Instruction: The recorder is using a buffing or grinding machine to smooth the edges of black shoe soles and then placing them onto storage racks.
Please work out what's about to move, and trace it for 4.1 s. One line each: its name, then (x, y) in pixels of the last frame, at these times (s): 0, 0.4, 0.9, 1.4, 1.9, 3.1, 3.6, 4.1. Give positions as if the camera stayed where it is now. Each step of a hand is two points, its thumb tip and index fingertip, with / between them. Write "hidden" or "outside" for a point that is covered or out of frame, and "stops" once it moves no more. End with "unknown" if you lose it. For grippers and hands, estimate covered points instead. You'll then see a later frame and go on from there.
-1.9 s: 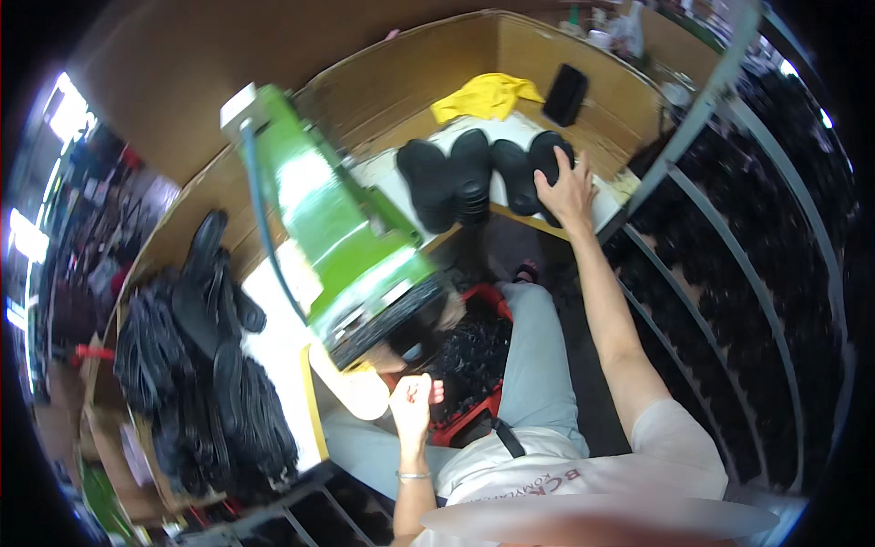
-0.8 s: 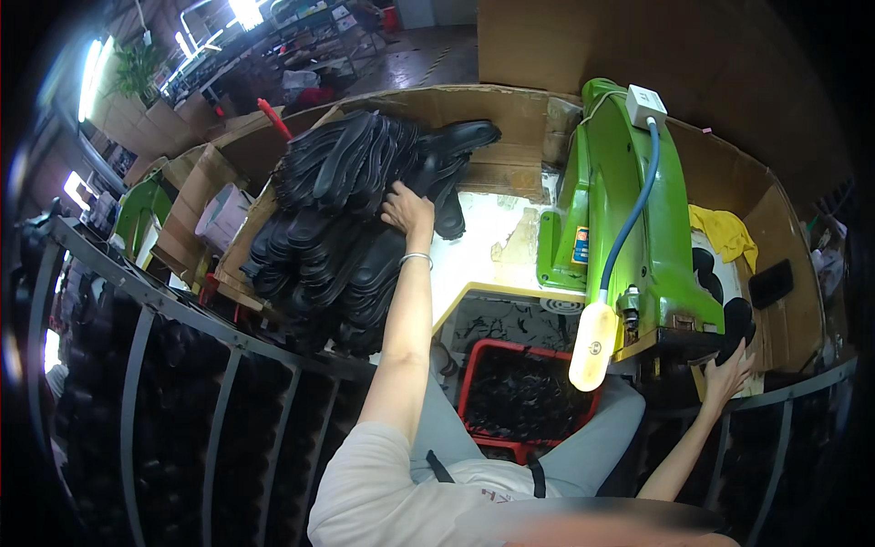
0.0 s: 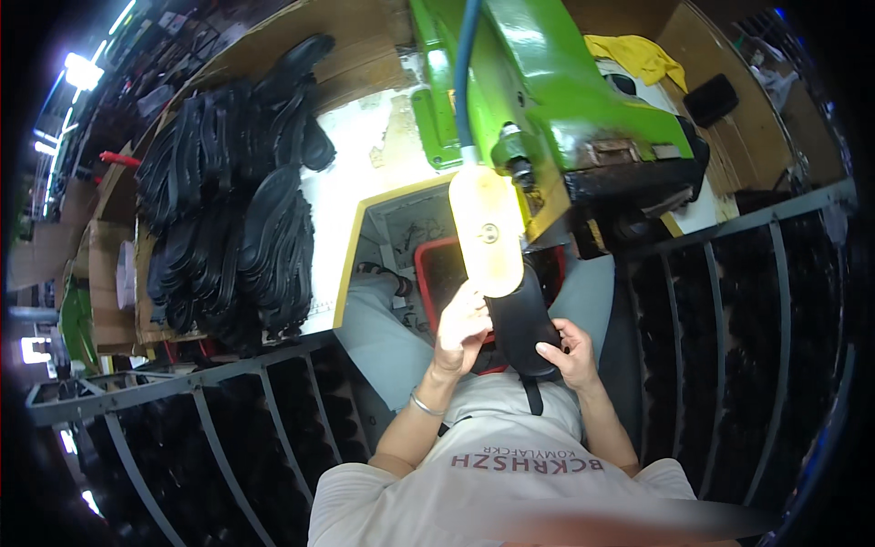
black shoe sole: (521, 317) (544, 313) (581, 281) (484, 300) (547, 306) (532, 305) (652, 259) (679, 124)
left hand: (488, 312)/(484, 276) (543, 272)/(538, 276) (522, 278)/(517, 272) (433, 308)/(428, 294) (532, 274)/(527, 267) (528, 343)/(522, 321) (623, 272)/(613, 246) (633, 130)/(608, 102)
right hand: (538, 348)/(538, 329) (543, 358)/(542, 331) (639, 260)/(650, 242) (543, 271)/(553, 234) (543, 335)/(548, 310) (517, 276)/(544, 233) (661, 294)/(661, 297) (655, 170)/(669, 149)

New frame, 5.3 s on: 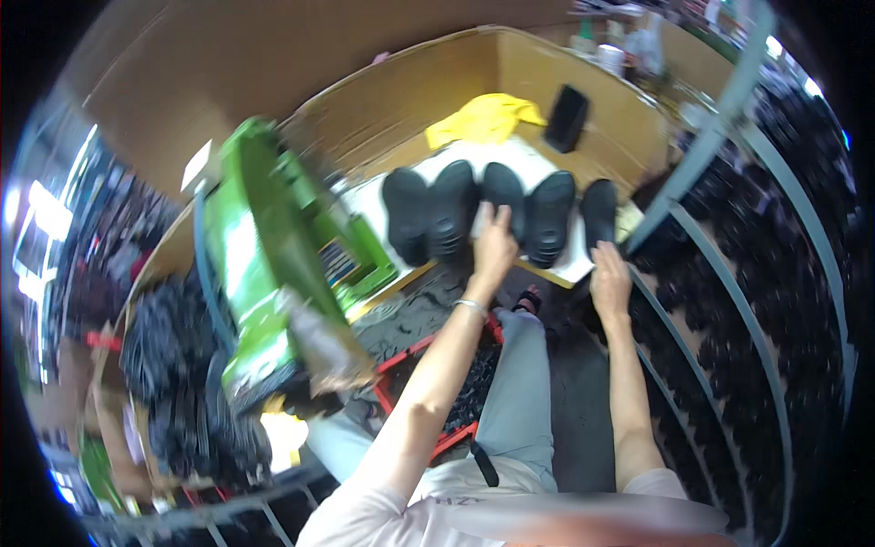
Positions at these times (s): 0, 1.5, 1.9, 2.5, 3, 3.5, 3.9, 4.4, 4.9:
black shoe sole: (599, 216) (573, 234) stops
black shoe sole: hidden (155, 392) (354, 453) (357, 434) (305, 425) (317, 446) (366, 430) (290, 429) (334, 439)
left hand: (506, 230)/(507, 209) (169, 421)/(159, 423) (389, 446)/(369, 411) (405, 405)/(402, 409) (364, 425)/(356, 409) (399, 412)/(393, 394) (408, 412)/(399, 400) (348, 417)/(343, 403) (431, 454)/(420, 454)
right hand: (602, 262)/(599, 251) (440, 402)/(435, 395) (459, 443)/(451, 421) (473, 447)/(471, 414) (444, 379)/(447, 348) (399, 408)/(403, 379) (500, 430)/(503, 410) (431, 368)/(431, 344) (387, 395)/(398, 361)

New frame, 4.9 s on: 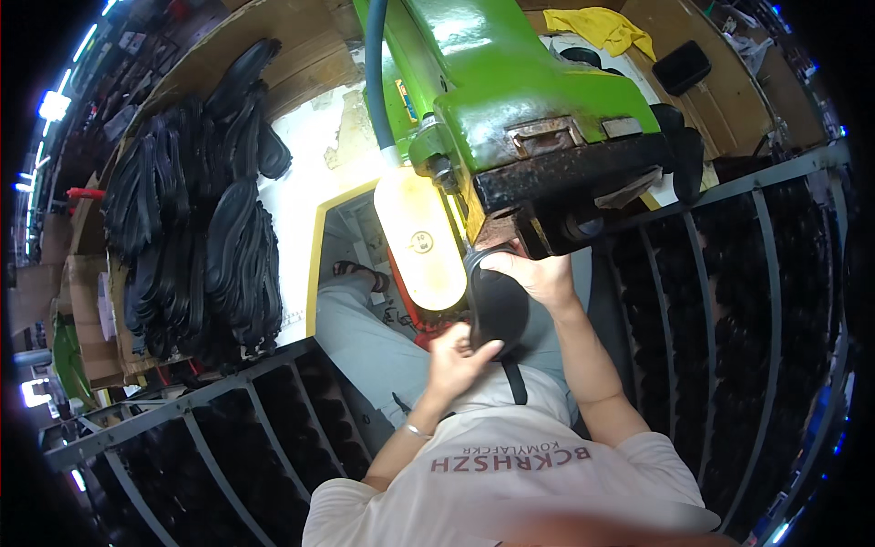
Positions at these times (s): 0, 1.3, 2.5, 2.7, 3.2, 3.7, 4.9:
black shoe sole: (498, 301) (700, 167) (689, 161) stops
black shoe sole: (242, 77) (248, 85) (511, 301) (523, 302) (499, 275) (486, 310) (462, 297)
left hand: (497, 342)/(483, 340) (251, 96)/(238, 84) (509, 266)/(498, 277) (494, 276)/(483, 291) (449, 289)/(437, 264) (487, 282)/(480, 263) (438, 331)/(413, 335)
right hand: (483, 258)/(504, 220) (714, 198)/(716, 196) (506, 345)/(503, 313) (544, 339)/(542, 302) (561, 240)/(568, 217) (497, 271)/(508, 244) (480, 266)/(493, 211)

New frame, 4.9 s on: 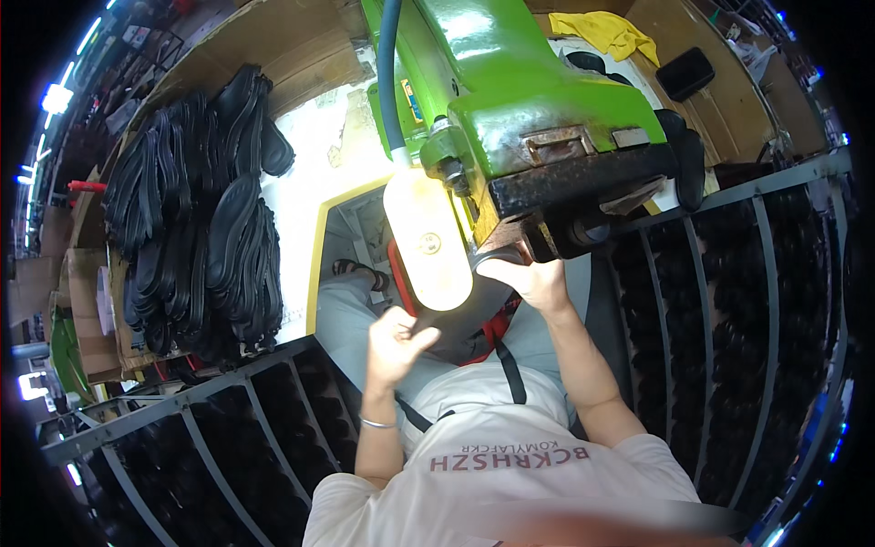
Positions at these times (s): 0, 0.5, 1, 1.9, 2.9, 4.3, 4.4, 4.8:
black shoe sole: (465, 298) (666, 239) (738, 186) (697, 171) stops
black shoe sole: hidden hidden hidden (332, 212) (512, 307) (513, 300) (523, 300) (524, 275)
left hand: (439, 332)/(414, 335) (333, 180)/(318, 171) (303, 134)/(290, 140) (337, 257)/(307, 260) (488, 271)/(485, 282) (501, 269)/(497, 270) (495, 274)/(490, 273) (472, 282)/(462, 263)
right hand: (483, 268)/(496, 213) (725, 232)/(729, 225) (711, 209)/(718, 214) (549, 258)/(546, 249) (529, 352)/(524, 322) (514, 342)/(514, 312) (544, 340)/(544, 319) (586, 245)/(588, 229)

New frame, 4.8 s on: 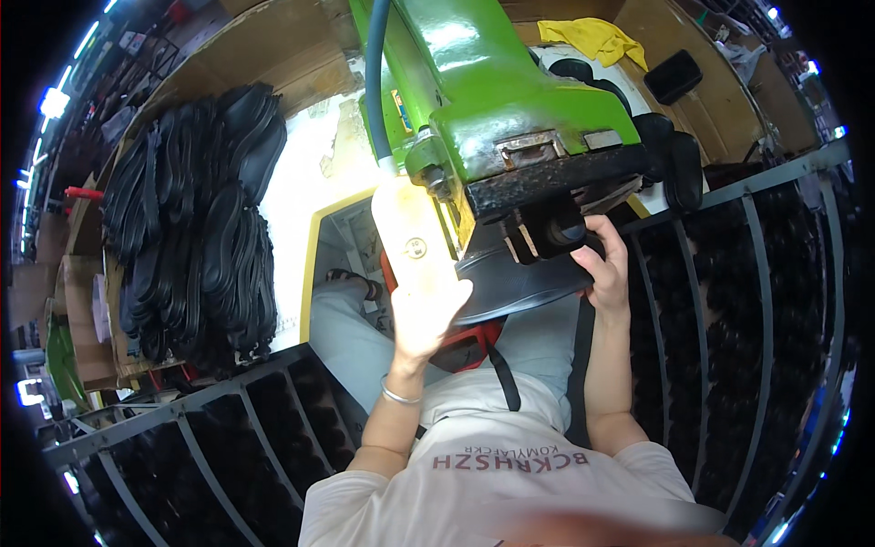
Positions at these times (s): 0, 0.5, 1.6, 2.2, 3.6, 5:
black shoe sole: (514, 280) (464, 300) (675, 161) (683, 170) stops
black shoe sole: hidden hidden (146, 300) (137, 294) (172, 178) (172, 178)
black shoe sole: hidden hidden hidden hidden (645, 148) (504, 315)
left hand: (463, 288)/(452, 270) (451, 335)/(439, 330) (173, 304)/(157, 312) (155, 288)/(133, 300) (477, 252)/(474, 230) (512, 269)/(509, 265)
right hand: (574, 248)/(576, 233) (468, 280)/(480, 221) (631, 165)/(622, 156) (531, 242)/(532, 231) (648, 145)/(651, 135) (494, 353)/(492, 316)

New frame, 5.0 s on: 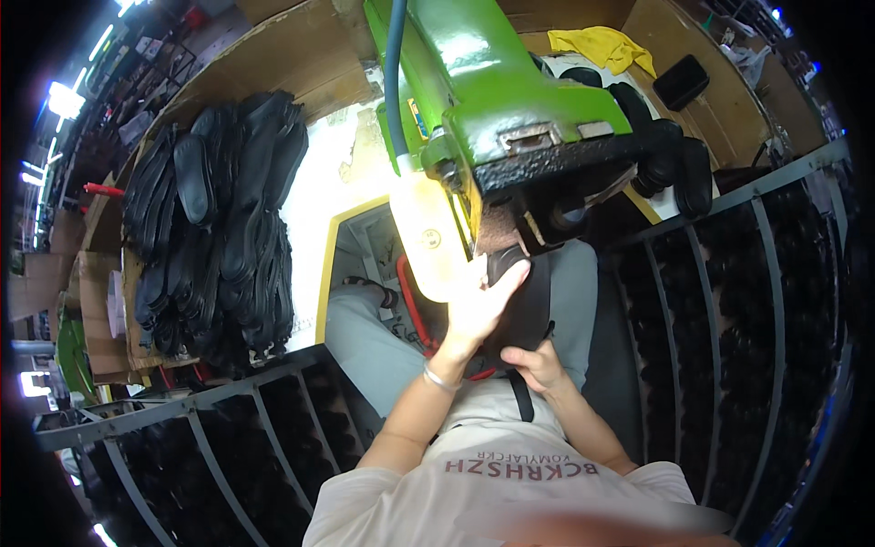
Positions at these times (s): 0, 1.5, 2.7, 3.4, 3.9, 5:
black shoe sole: (514, 308) (528, 294) (641, 224) (682, 177) stops
black shoe sole: hidden hidden hidden (176, 282) (213, 332) (545, 291)
left hand: (524, 271)/(521, 268) (490, 293)/(484, 277) (357, 303)/(341, 284) (195, 266)/(166, 273) (224, 357)/(207, 352) (511, 279)/(505, 285)
right hand: (506, 356)/(506, 320) (580, 335)/(581, 319) (658, 231)/(666, 210) (623, 214)/(638, 195) (503, 286)/(492, 276) (592, 304)/(606, 266)

